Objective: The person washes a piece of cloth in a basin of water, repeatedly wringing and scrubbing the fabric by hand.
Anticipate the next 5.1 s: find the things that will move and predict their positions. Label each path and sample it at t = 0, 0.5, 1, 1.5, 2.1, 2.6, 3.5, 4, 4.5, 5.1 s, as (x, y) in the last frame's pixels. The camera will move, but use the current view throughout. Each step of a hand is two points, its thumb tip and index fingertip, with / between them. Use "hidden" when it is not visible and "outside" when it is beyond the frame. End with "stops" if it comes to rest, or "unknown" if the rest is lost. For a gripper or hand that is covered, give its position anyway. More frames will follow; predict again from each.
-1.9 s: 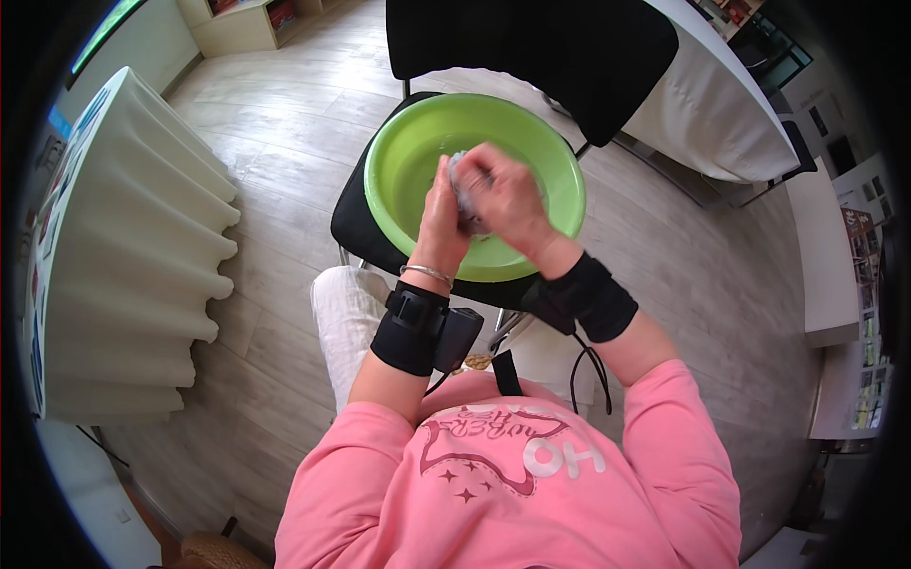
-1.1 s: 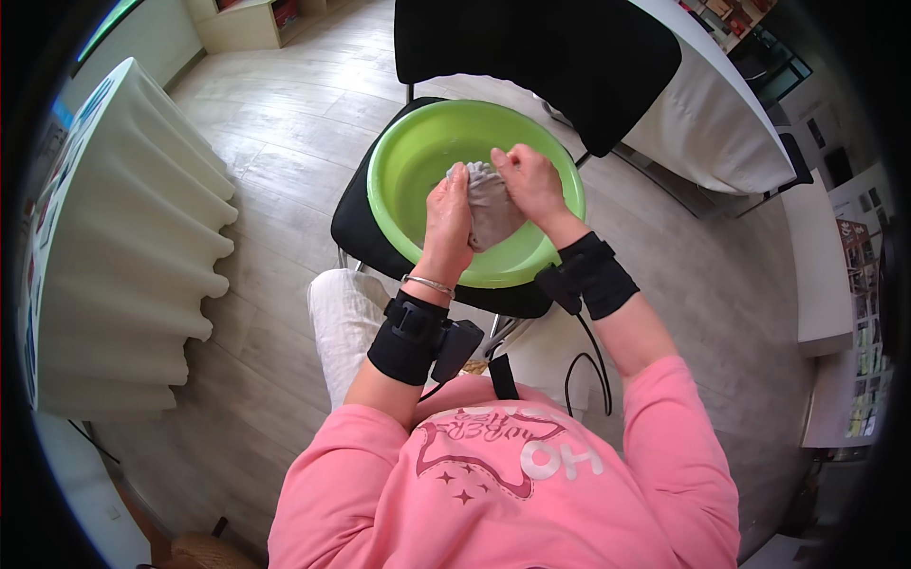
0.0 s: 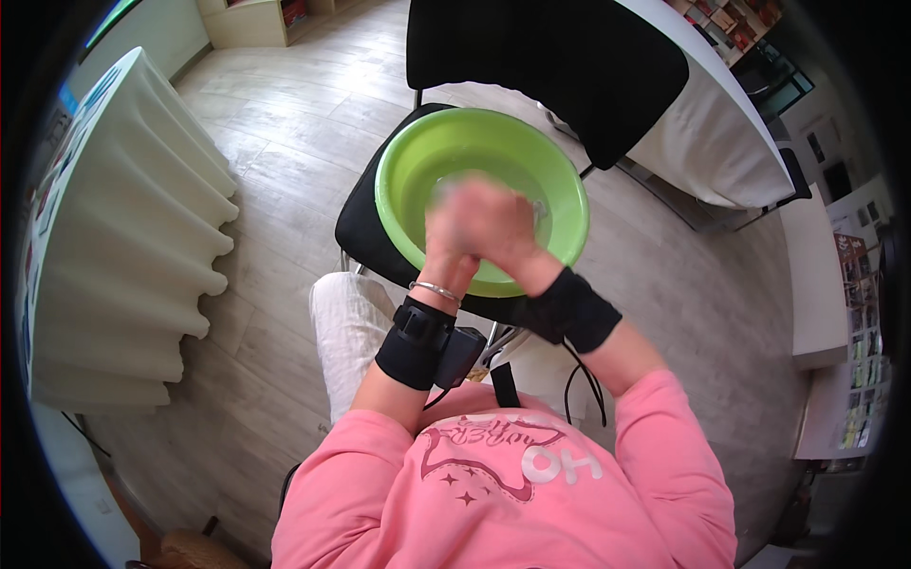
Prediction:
light grey cloth: (463, 196) (487, 210) (484, 228) (487, 208) (509, 205) (499, 211) (486, 225) (492, 203) (510, 194) (458, 226)
left hand: (450, 197)/(468, 199) (443, 178)/(469, 177) (464, 187)/(484, 195) (459, 171)/(479, 174) (459, 189)/(474, 193) (481, 168)/(504, 170) (460, 184)/(483, 181) (451, 171)/(469, 166) (470, 181)/(503, 184) (456, 187)/(473, 199)
right hand: (452, 199)/(466, 206) (509, 175)/(515, 187) (474, 181)/(489, 200) (503, 182)/(499, 204) (451, 202)/(465, 205) (500, 157)/(507, 175) (474, 174)/(485, 186) (520, 158)/(524, 177) (543, 135)/(526, 151) (455, 194)/(471, 211)

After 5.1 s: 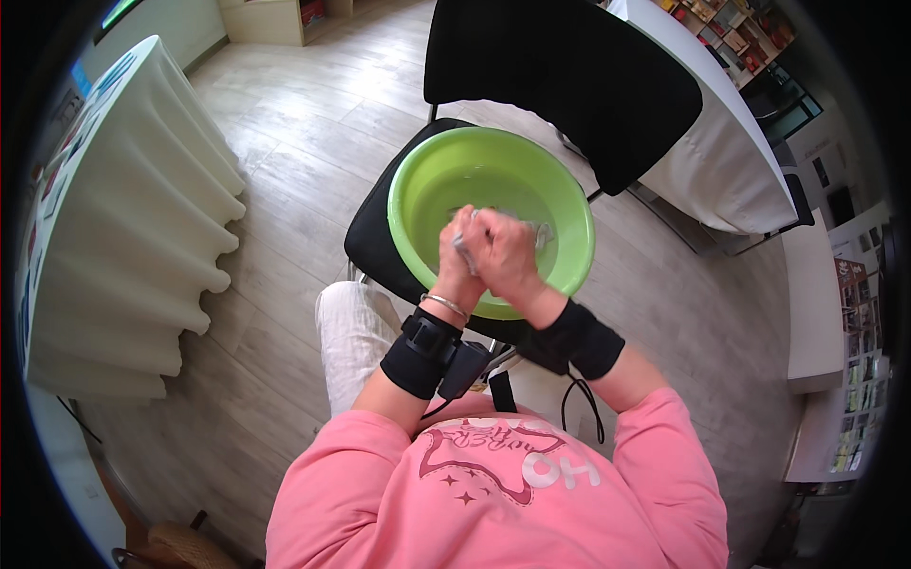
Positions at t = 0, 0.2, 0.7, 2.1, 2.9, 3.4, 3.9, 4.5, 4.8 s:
light grey cloth: (468, 248) (490, 251) (492, 220) (511, 250) (488, 227) (488, 251) (498, 267) (499, 234) (493, 247)
left hand: (469, 207)/(484, 220) (479, 217)/(496, 227) (445, 199)/(434, 195) (471, 189)/(486, 195) (445, 182)/(441, 181) (439, 182)/(458, 183) (460, 188)/(477, 192) (475, 194)/(494, 195) (474, 198)/(490, 205)
right hand: (468, 217)/(483, 234) (480, 207)/(493, 225) (518, 165)/(527, 162) (475, 196)/(485, 208) (500, 191)/(503, 181) (437, 202)/(456, 207) (467, 197)/(473, 209) (507, 186)/(502, 211) (489, 204)/(502, 217)

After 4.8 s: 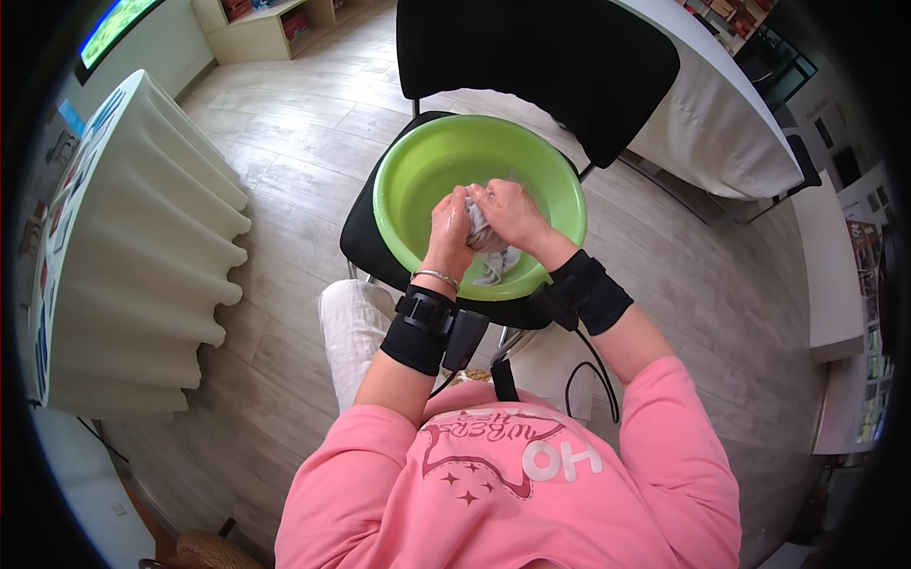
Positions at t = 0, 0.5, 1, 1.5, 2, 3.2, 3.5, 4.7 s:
light grey cloth: (483, 230) (490, 248) (508, 208) (482, 213) (474, 232) (480, 213) (508, 215) (496, 201)
left hand: (459, 185)/(476, 191) (461, 192)/(482, 198) (508, 203)/(506, 204) (468, 193)/(483, 197) (455, 193)/(473, 199) (450, 188)/(475, 188) (448, 189)/(470, 189) (460, 182)/(477, 191)
right hand: (472, 188)/(489, 201) (470, 190)/(479, 204) (512, 180)/(519, 176) (475, 207)/(486, 205) (461, 198)/(470, 208) (489, 169)/(490, 178) (450, 195)/(459, 205) (507, 155)/(514, 170)

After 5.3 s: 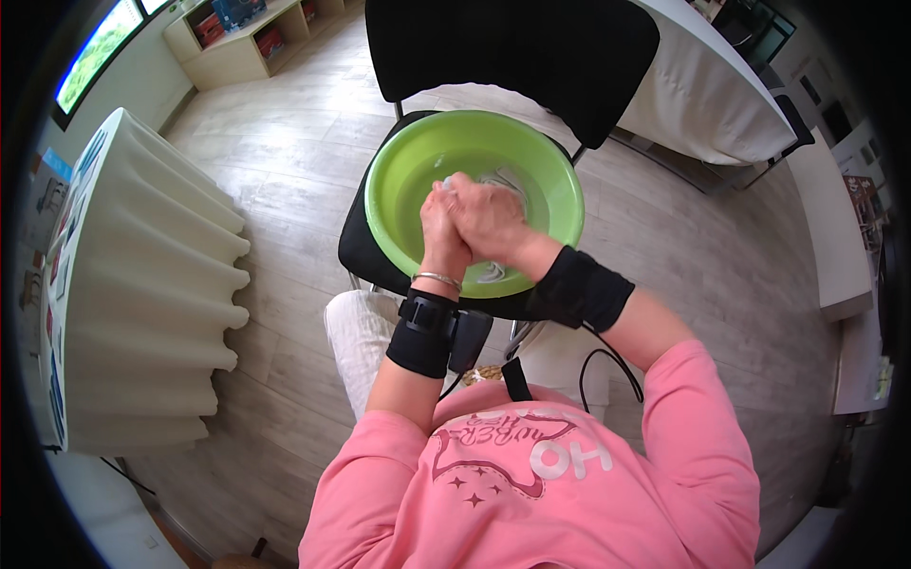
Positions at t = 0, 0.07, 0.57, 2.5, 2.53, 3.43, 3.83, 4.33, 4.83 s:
light grey cloth: (481, 206) (486, 205) (481, 203) (430, 201) (427, 198) (467, 196) (464, 200) (450, 227) (442, 261)
left hand: (437, 184)/(458, 186) (440, 184)/(461, 188) (441, 184)/(433, 177) (415, 192)/(434, 192) (416, 191)/(440, 189) (448, 179)/(463, 180) (443, 207)/(418, 202) (435, 209)/(433, 203) (394, 215)/(366, 185)
right hand: (444, 191)/(457, 200) (444, 194)/(457, 201) (502, 156)/(519, 169) (433, 221)/(430, 204) (433, 214)/(432, 199) (469, 158)/(482, 167) (488, 191)/(494, 170) (480, 238)/(474, 210) (546, 226)/(562, 191)

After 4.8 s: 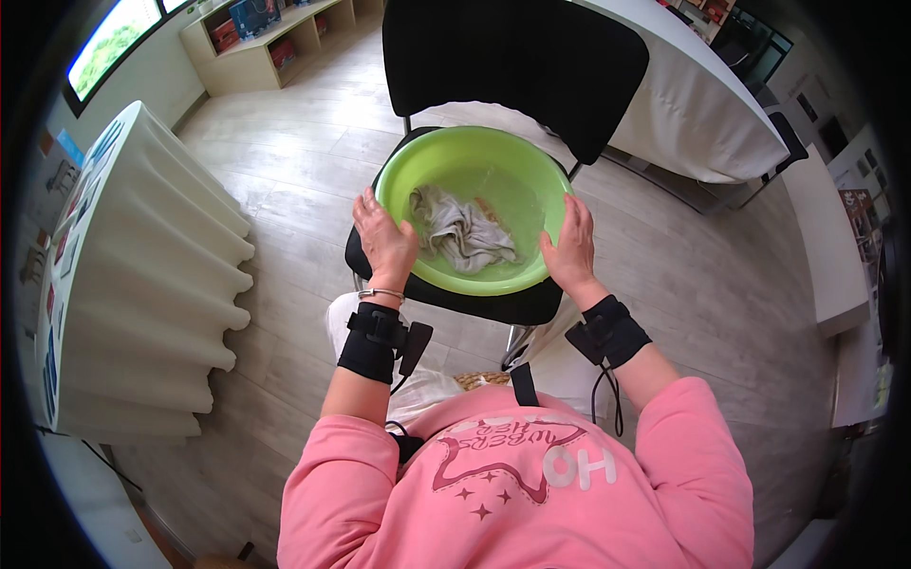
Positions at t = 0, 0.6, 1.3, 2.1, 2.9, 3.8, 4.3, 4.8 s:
green plastic basin: (474, 211) (475, 196) (439, 194) (448, 195) (451, 196) (424, 199) (415, 206) (423, 203)
left hand: (399, 222)/(374, 193) (404, 229)/(397, 213) (350, 238)/(347, 232) (355, 244)/(361, 248) (366, 239)/(366, 233) (341, 245)/(341, 242) (337, 256)/(331, 250) (354, 248)/(355, 246)
right hand: (541, 235)/(556, 203) (547, 237)/(545, 225) (533, 205)/(526, 209) (541, 207)/(534, 208) (544, 213)/(537, 215) (520, 210)/(515, 211) (508, 212)/(503, 211) (500, 213)/(495, 212)

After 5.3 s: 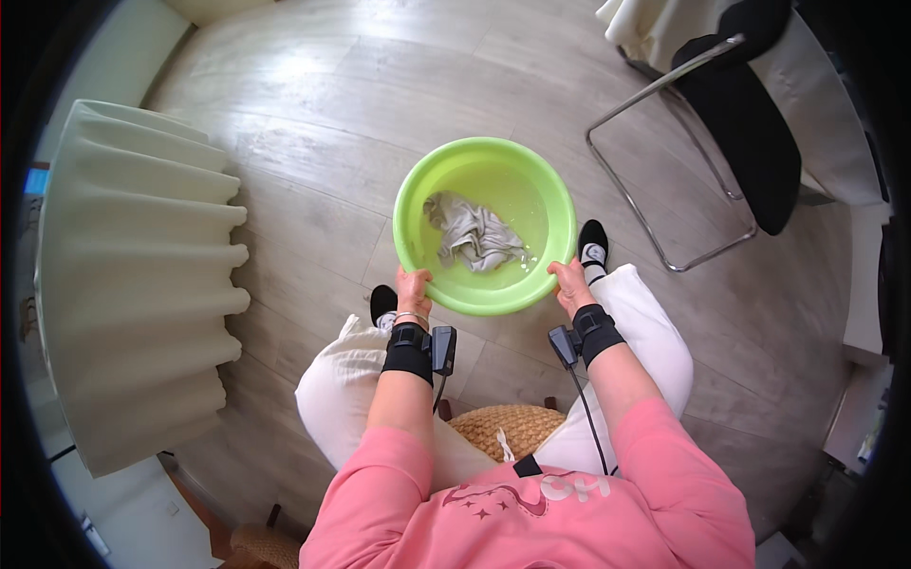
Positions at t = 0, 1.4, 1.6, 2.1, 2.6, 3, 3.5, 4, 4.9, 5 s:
light grey cloth: (474, 233) (441, 227) (425, 228) (380, 222) (423, 233) (440, 239) (386, 233) (416, 241) (398, 235) (388, 235)
green plastic basin: (485, 225) (474, 249) stops
left hand: (427, 279)/(422, 259) (463, 276)/(445, 264) (454, 256)/(470, 256) (464, 239)/(478, 239) (465, 255)/(472, 252) (477, 283)/(458, 276) (449, 261)/(472, 256) (475, 252)/(487, 248) (448, 260)/(470, 253) (455, 255)/(472, 251)
right hand: (547, 269)/(549, 250) (504, 264)/(523, 246) (482, 267)/(489, 257) (456, 259)/(467, 262) (497, 230)/(502, 231) (511, 250)/(517, 224) (458, 279)/(466, 277) (479, 238)/(488, 245) (473, 286)/(470, 272) (460, 284)/(463, 274)

